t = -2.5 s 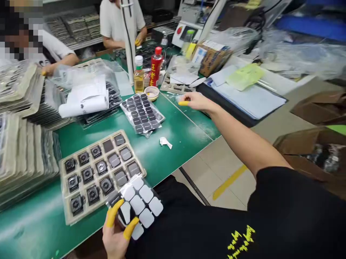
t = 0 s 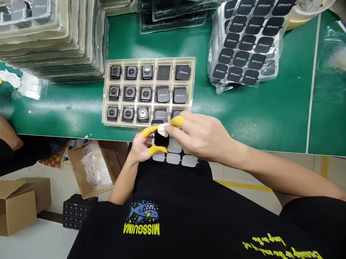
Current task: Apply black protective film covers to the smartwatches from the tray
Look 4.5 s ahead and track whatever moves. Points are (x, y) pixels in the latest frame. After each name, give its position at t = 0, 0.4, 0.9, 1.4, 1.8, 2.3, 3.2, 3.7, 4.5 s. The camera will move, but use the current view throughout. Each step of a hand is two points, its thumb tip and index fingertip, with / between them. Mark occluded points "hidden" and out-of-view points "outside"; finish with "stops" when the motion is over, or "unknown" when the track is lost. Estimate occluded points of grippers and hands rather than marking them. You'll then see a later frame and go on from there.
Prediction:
clear sheet of film covers: (174, 147) (172, 160) (170, 153) (171, 145) (169, 158) (169, 143) (181, 154) (179, 158) (175, 154)
white wiping cloth: (163, 130) (155, 152) (161, 147) (179, 127) (158, 153) (202, 112) (225, 104) stops
black square smartwatch: (161, 139) (160, 141) (157, 140) (155, 140) (157, 142) (153, 143) (169, 154) (163, 156) (160, 145)
black protective film cover: (158, 124) (156, 124) (153, 124) (150, 125) (153, 125) (148, 126) (168, 133) (169, 138) (161, 144)
left hand: (165, 154)/(161, 129) (166, 159)/(164, 132) (164, 158)/(161, 131) (161, 158)/(156, 131) (159, 159)/(159, 133) (159, 162)/(156, 133) (171, 174)/(174, 146) (160, 180)/(165, 145) (161, 166)/(161, 134)
right hand: (176, 127)/(168, 132) (166, 145)/(162, 150) (175, 138)/(165, 142) (184, 123)/(176, 125) (170, 146)/(164, 153) (203, 111)/(197, 110) (170, 128)/(172, 131) (181, 137)/(170, 143) (167, 140)/(169, 146)

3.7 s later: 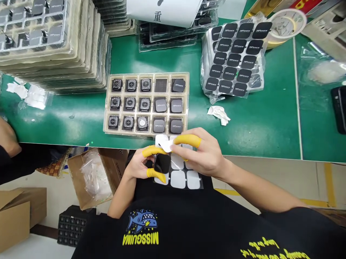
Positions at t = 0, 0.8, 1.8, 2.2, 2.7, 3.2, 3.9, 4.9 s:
clear sheet of film covers: (178, 165) (174, 161) (172, 162) (171, 162) (169, 166) (161, 157) (154, 152) (155, 167)
black square smartwatch: (162, 163) (160, 152) (160, 154) (160, 152) (159, 155) (160, 85) stops
black protective film cover: (167, 146) (161, 152) (160, 153) (160, 151) (159, 155) (160, 85) stops
left hand: (160, 188)/(165, 153) (161, 174)/(161, 142) (160, 174)/(161, 143) (160, 171)/(160, 141) (164, 168)/(160, 143) (150, 162)/(150, 151) (139, 156)/(127, 137) (135, 195)/(126, 150)
right hand: (179, 145)/(168, 151) (166, 148)/(168, 154) (161, 148)/(166, 154) (164, 148)/(165, 150) (153, 148)/(157, 143) (161, 78)/(159, 80) (166, 146)/(167, 136) (176, 153)/(176, 152)

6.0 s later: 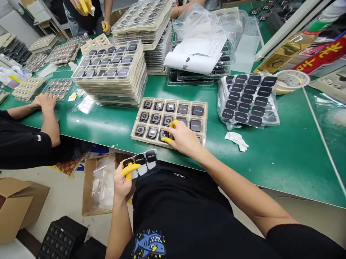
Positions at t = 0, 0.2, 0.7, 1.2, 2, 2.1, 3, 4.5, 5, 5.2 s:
clear sheet of film covers: (141, 165) (136, 165) (161, 153) (171, 183) (165, 161) (169, 153) (183, 156) stops
white wiping cloth: (237, 140) (237, 140) (237, 140) (237, 140) (237, 140) (237, 140) (237, 140) (179, 155) (192, 160) (179, 171)
black square smartwatch: (164, 136) (165, 135) (176, 161) (165, 159) (167, 172) (168, 166) (175, 164) (181, 162) (175, 161) (177, 161)
black protective film cover: (150, 156) (144, 155) (165, 144) (171, 145) (181, 146) (182, 146) (193, 149) (199, 146) (198, 146) (200, 148)
left hand: (132, 167)/(137, 165) (129, 171)/(135, 167) (169, 175)/(163, 158) (164, 170)/(168, 162) (178, 183)/(171, 162) (174, 176)/(167, 157) (179, 172)/(176, 153) (184, 179)/(182, 152) (180, 180)/(175, 150) (178, 183)/(178, 153)
right hand: (163, 137)/(164, 132) (163, 138)/(163, 132) (167, 161)/(171, 153) (170, 161)/(166, 158) (172, 168)/(174, 172) (184, 166)/(186, 169) outside (191, 157)/(181, 157) (207, 159)/(198, 160) (194, 166)/(186, 172)

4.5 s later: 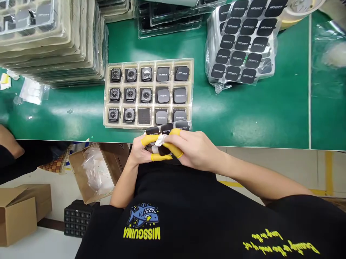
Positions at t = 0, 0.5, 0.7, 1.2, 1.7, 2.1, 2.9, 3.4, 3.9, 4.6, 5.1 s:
clear sheet of film covers: (167, 137) (167, 140) (168, 140) (170, 150) (170, 151) (167, 134) (163, 141) (165, 146) (166, 149) (163, 133) (164, 144)
white wiping cloth: (161, 140) (175, 148) (162, 161) (175, 141) (161, 136) (149, 154) (160, 149) (167, 136) (161, 135) (143, 155) (169, 147)
black square smartwatch: (164, 149) (158, 149) (160, 150) (157, 150) (158, 149) (157, 153) (156, 149) (153, 149) (152, 150) (152, 154) (153, 151)
black protective film cover: (182, 125) (181, 126) (183, 130) (175, 126) (180, 127) (184, 129) (175, 126) (171, 122) (174, 125) (178, 129) (176, 127)
left hand: (170, 166)/(163, 138) (166, 168)/(156, 138) (164, 173)/(158, 141) (166, 169)/(155, 138) (164, 169)/(156, 139) (165, 174)/(161, 142) (161, 170)/(155, 139) (161, 168)/(152, 138) (161, 170)/(150, 139) (162, 173)/(157, 145) (158, 172)/(151, 140)
right hand: (174, 141)/(164, 142) (192, 146)/(182, 148) (178, 155)/(170, 160) (179, 134)/(172, 134) (170, 132)/(165, 136) (161, 147)/(157, 151) (169, 143)/(164, 144) (174, 129)/(169, 132) (171, 127)/(166, 132) (153, 149)/(155, 154) (177, 139)/(175, 141)

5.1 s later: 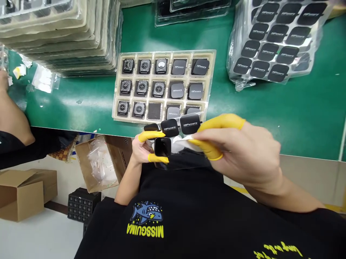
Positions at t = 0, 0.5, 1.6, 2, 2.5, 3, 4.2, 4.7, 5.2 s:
clear sheet of film covers: (175, 140) (175, 145) (186, 149) (182, 150) (180, 152) (177, 146) (179, 154) stops
white wiping cloth: (187, 143) (228, 113) (274, 103) stops
black square smartwatch: (163, 147) (160, 150) (170, 156) (167, 157) (167, 157) (165, 152) (169, 145) stops
black protective film cover: (190, 124) (186, 128) (201, 132) (198, 136) (194, 138) (194, 136) (171, 143) stops
left hand: (166, 169)/(161, 136) (168, 168)/(160, 138) (174, 177)/(172, 144) (173, 179)/(170, 147) (172, 177)/(171, 148) (169, 170)/(166, 142) (174, 164)/(168, 133) (172, 163)/(165, 133) (171, 163)/(165, 133)
right hand: (193, 136)/(191, 139) (231, 110)/(229, 106) (198, 130)/(195, 127) (199, 129)/(195, 127) (195, 132)/(196, 133) (201, 136)/(194, 141) (171, 140)/(178, 143) (170, 139)/(178, 144) (170, 140)/(175, 143)

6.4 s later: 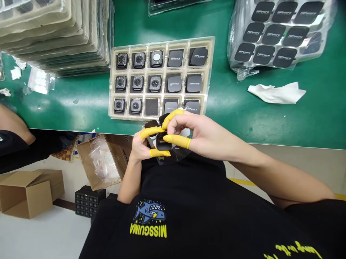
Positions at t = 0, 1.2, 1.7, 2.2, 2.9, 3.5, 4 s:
clear sheet of film covers: (174, 150) (151, 149) (148, 150) (154, 141) (166, 121) (164, 122) (163, 123)
black square smartwatch: (163, 141) (149, 111) stops
black square smartwatch: (155, 83) (155, 83) (153, 84) (167, 90) (164, 136) stops
black protective film cover: (164, 140) (149, 111) stops
left hand: (169, 159)/(161, 129) (139, 149)/(140, 143) (138, 150)/(143, 149) (144, 143)/(151, 140) (171, 148)/(166, 127) (172, 155)/(163, 129) (171, 151)/(162, 127)
right hand: (165, 139)/(171, 139) (146, 103)/(145, 106) (151, 89)/(155, 81) (158, 95)/(158, 88) (169, 135)/(167, 130) (169, 139)/(163, 134) (167, 136)/(165, 134)

